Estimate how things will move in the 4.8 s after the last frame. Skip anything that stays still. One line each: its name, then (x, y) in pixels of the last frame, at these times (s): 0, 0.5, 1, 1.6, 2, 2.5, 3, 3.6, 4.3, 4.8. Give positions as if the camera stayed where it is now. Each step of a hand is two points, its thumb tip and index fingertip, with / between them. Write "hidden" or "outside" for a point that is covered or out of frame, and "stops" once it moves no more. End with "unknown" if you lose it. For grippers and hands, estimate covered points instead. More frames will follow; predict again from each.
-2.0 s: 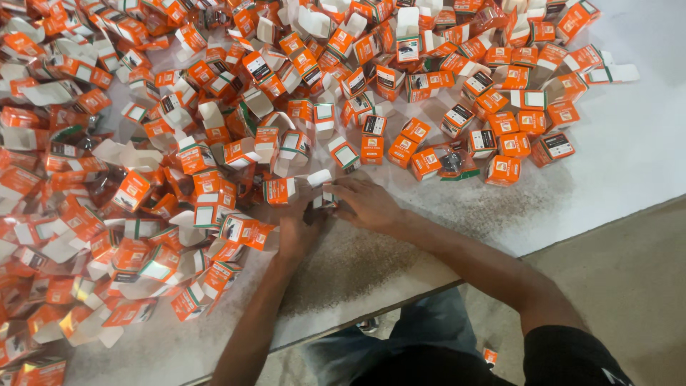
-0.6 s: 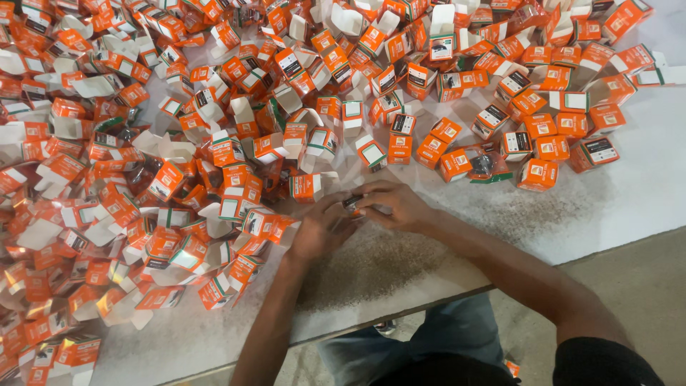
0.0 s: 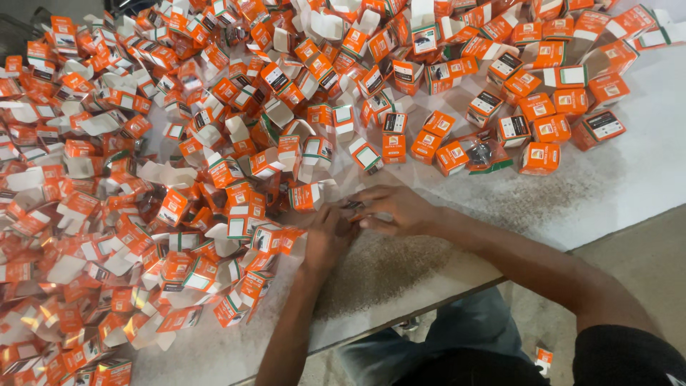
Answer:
small orange carton: (353, 208) (384, 133) stops
small orange carton: (305, 197) (305, 197) (327, 215) (393, 260) (371, 215) (367, 207) (345, 194) (363, 203) (359, 210) (344, 220)
orange and green plastic packet: hidden hidden hidden hidden (380, 158) (379, 161) (378, 162) (375, 200) (364, 206) (349, 217)
left hand: (361, 225)/(349, 210) (322, 208)/(303, 184) (321, 219)/(319, 196) (395, 283)/(391, 230) (384, 228)/(368, 203) (379, 219)/(356, 198) (362, 203)/(339, 196) (372, 219)/(354, 192) (368, 228)/(351, 198) (363, 228)/(354, 201)
right hand: (368, 227)/(357, 219) (400, 175)/(383, 154) (350, 206)/(338, 188) (280, 192)/(269, 185) (384, 145)/(380, 133) (388, 173)/(384, 129) (384, 175)/(375, 146) (379, 215)/(371, 183) (370, 221)/(361, 193) (358, 234)/(342, 204)

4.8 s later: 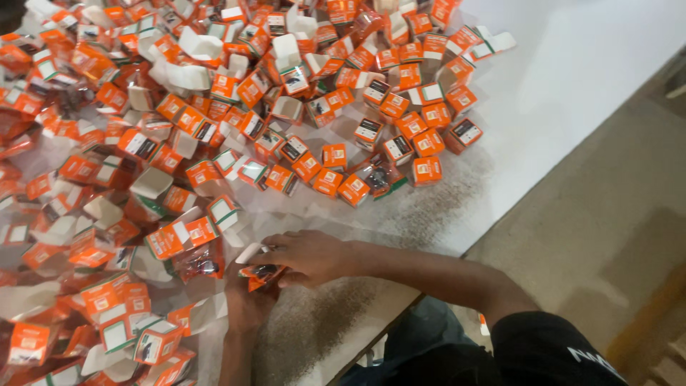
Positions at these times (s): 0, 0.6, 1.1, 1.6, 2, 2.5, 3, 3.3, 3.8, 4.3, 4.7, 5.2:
small orange carton: (260, 276) (263, 265) (246, 264) (248, 261) (241, 258) (242, 257) (238, 250) (234, 256) (234, 265) (237, 270) (234, 268) (237, 264)
orange and green plastic packet: (264, 272) (275, 252) (273, 243) (277, 234) hidden hidden hidden hidden hidden hidden hidden hidden
left hand: (284, 275)/(266, 251) (285, 266)/(265, 244) (294, 260)/(258, 236) (298, 251)/(265, 229) (280, 241)/(239, 227) (283, 244)/(249, 220) (274, 241)/(243, 226) (271, 253)/(251, 242) (272, 262)/(258, 251) (270, 270)/(256, 256) (272, 272)/(257, 264) (272, 265)/(259, 259)
right hand: (279, 286)/(252, 261) (278, 267)/(267, 246) (280, 250)/(271, 236) (268, 234)/(267, 224) (273, 257)/(260, 231) (282, 259)/(255, 225) (277, 245)/(261, 210) (276, 258)/(258, 239) (278, 259)/(267, 250) (279, 257)/(259, 248) (284, 260)/(269, 256) (279, 257)/(266, 253)

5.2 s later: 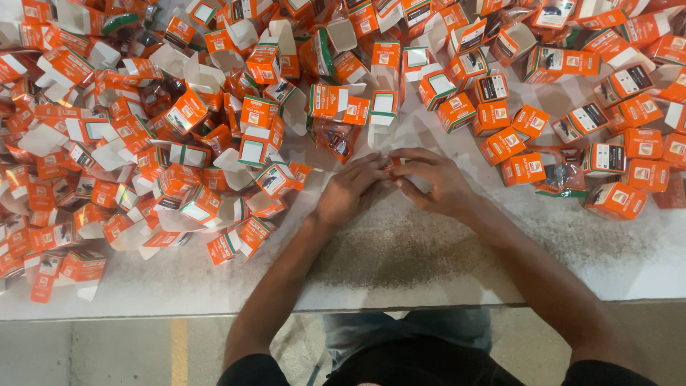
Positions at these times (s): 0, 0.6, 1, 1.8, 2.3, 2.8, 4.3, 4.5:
small orange carton: (390, 168) (445, 127) stops
small orange carton: (326, 102) (328, 96) (302, 127) (431, 201) (431, 210) (431, 211) (430, 198) (429, 195)
orange and green plastic packet: (336, 138) (336, 138) (372, 159) (465, 211) (436, 208) (431, 209) (432, 192) (431, 191)
small orange carton: (356, 110) (356, 110) (336, 114) (420, 112) stops
left hand: (390, 186)/(384, 174) (333, 110)/(335, 64) (312, 122)/(294, 95) (428, 226)/(423, 186) (429, 231)/(427, 190) (431, 235)/(428, 194) (422, 219)/(427, 191) (422, 214)/(426, 195)
right hand: (401, 184)/(394, 172) (402, 166)/(394, 145) (346, 169)/(340, 147) (457, 221)/(478, 197) (442, 239)/(446, 190) (446, 225)/(446, 208) (433, 220)/(433, 195) (436, 218)/(432, 194)

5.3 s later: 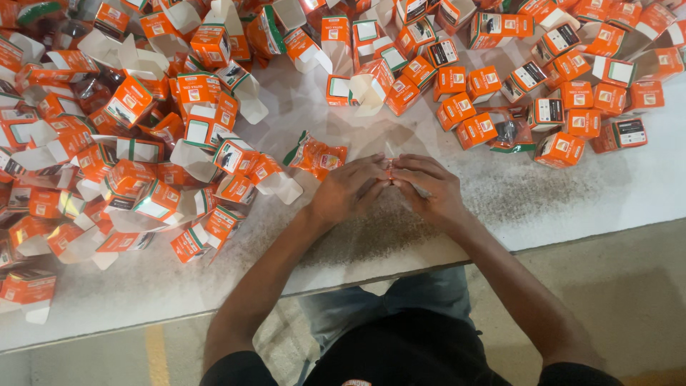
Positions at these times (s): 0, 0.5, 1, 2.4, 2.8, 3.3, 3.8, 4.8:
small orange carton: (388, 168) (389, 174) (414, 157) (455, 138) stops
small orange carton: (374, 83) (374, 83) (374, 83) (370, 46) (381, 204) (388, 213) (398, 202) (395, 204)
orange and green plastic packet: (315, 155) (315, 155) (309, 154) (405, 209) (429, 219) (438, 210) (409, 208) (394, 204)
left hand: (386, 186)/(386, 172) (379, 191)/(383, 179) (357, 191)/(364, 154) (362, 71)/(372, 55) (389, 212)/(379, 167) (383, 249)/(376, 179) (400, 224)/(399, 165) (392, 226)/(400, 180)
right hand: (395, 183)/(392, 170) (400, 183)/(395, 172) (409, 171)/(411, 157) (390, 203)/(401, 201) (422, 231)/(425, 207) (440, 220)/(445, 203) (407, 220)/(416, 199) (388, 226)/(405, 191)

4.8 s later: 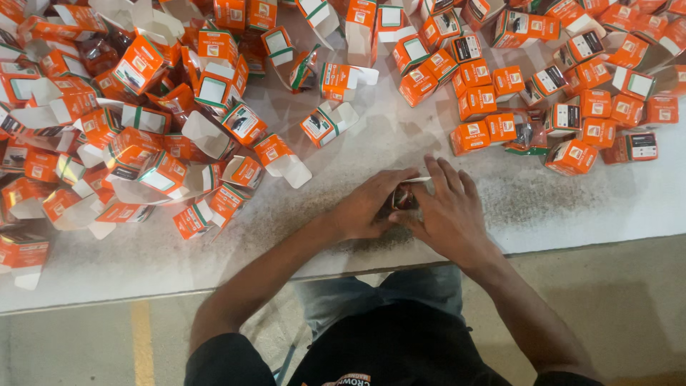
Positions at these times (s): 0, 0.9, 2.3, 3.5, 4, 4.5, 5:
small orange carton: (403, 197) (408, 181) (408, 180) (407, 188) (408, 186) (451, 150) (451, 150)
orange and green plastic packet: (404, 197) (409, 181) hidden hidden hidden hidden hidden
small orange carton: (323, 124) (323, 124) (323, 124) (323, 124) (323, 124) (311, 119) (305, 139)
orange and green plastic packet: (303, 71) (303, 71) (303, 71) (303, 71) (303, 71) (303, 71) (308, 47)
left hand: (397, 219)/(412, 173) (401, 202)/(398, 171) (392, 195)/(399, 189) (389, 205)/(394, 196) (390, 202)/(399, 196) (322, 132)/(310, 116) (327, 142)/(318, 131)
right hand: (394, 219)/(413, 185) (411, 200)/(426, 177) (409, 200)/(410, 175) (410, 198)/(411, 188) (410, 207)/(411, 199) (362, 155)/(353, 135) (322, 58)/(330, 45)

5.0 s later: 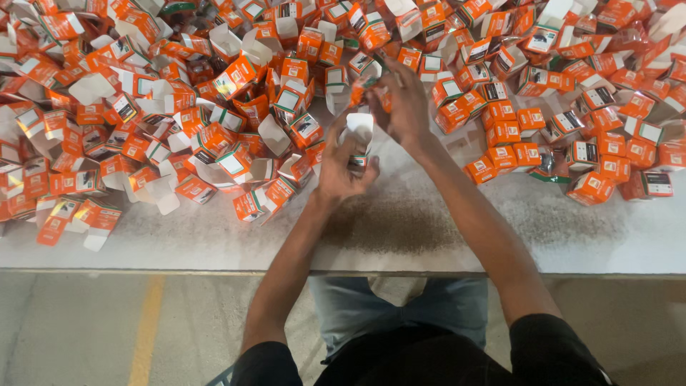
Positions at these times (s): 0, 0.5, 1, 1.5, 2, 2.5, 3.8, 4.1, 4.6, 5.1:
small orange carton: (358, 148) (425, 193) (432, 201) (433, 209) (434, 201) (436, 197) (437, 209) (439, 206) (436, 207) (449, 192)
orange and green plastic packet: (368, 80) (452, 198) (435, 208) (439, 206) (437, 198) (437, 195) hidden hidden hidden hidden
left hand: (371, 160)/(365, 149) (419, 217)/(430, 165) (422, 227)/(437, 174) (426, 231)/(445, 184) (422, 228)/(441, 175) (427, 219)/(420, 177) (416, 228)/(431, 217) (424, 220)/(430, 207) (415, 228)/(426, 217) (374, 115)/(389, 96)
right hand: (374, 94)/(382, 84) (457, 206)/(468, 185) (436, 232)/(442, 195) (436, 217)/(443, 203) (424, 232)/(437, 198) (421, 225)/(438, 192) (443, 226)/(448, 208) (442, 220)/(442, 210) (439, 230)/(438, 218) (437, 206)/(437, 192)

